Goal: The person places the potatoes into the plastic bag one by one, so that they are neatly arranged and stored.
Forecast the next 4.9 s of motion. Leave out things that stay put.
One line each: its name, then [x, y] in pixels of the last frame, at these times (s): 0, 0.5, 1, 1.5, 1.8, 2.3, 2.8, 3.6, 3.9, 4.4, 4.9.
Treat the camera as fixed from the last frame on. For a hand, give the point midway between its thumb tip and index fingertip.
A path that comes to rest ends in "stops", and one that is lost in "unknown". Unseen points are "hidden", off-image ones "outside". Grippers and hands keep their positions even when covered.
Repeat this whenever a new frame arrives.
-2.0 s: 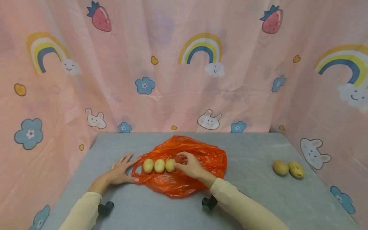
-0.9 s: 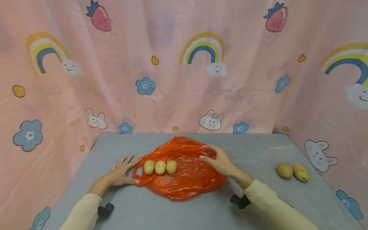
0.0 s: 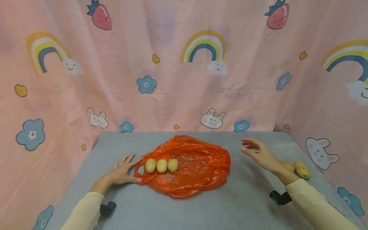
brownish round potato: [287, 167] [287, 167] [287, 167] [287, 167] [287, 167] [285, 167] [284, 166] [275, 160] [269, 158] [256, 156] [238, 156]
right hand: [245, 143] [262, 145] [281, 146] [287, 155] [285, 159] [287, 165] [286, 165] [277, 158] [270, 155] [258, 154] [241, 154]

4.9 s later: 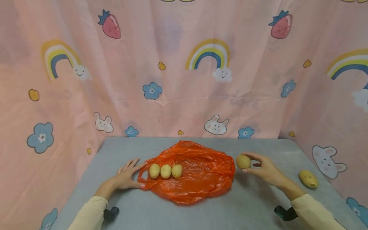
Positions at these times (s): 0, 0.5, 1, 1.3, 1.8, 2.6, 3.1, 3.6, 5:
brownish round potato: [243, 162] [225, 166] [206, 171] [198, 170] [191, 171] [190, 170] stops
right hand: [246, 160] [228, 165] [209, 170] [201, 170] [195, 170] [194, 169] [193, 168] [192, 170] [198, 160]

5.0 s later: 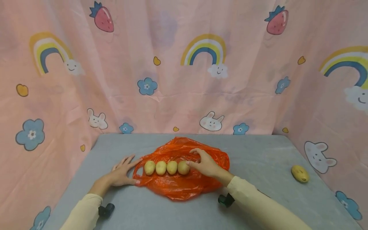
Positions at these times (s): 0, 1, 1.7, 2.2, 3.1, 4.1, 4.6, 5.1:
yellow oblong potato: [300, 174] [300, 174] [300, 174] [300, 174] [300, 174] [300, 171] [290, 167] [279, 161]
right hand: [193, 157] [228, 151] [258, 151] [278, 156] [300, 158] [298, 167] [289, 163] [277, 160]

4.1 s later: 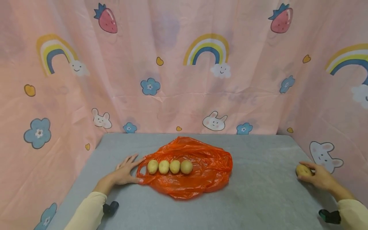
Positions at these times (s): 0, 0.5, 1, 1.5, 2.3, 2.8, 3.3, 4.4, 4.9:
yellow oblong potato: [304, 172] [295, 167] [283, 162] [269, 158] [248, 155] [239, 154] [229, 154] [212, 155] [204, 158]
right hand: [302, 168] [293, 163] [281, 161] [268, 155] [249, 152] [241, 152] [230, 152] [214, 153] [207, 156]

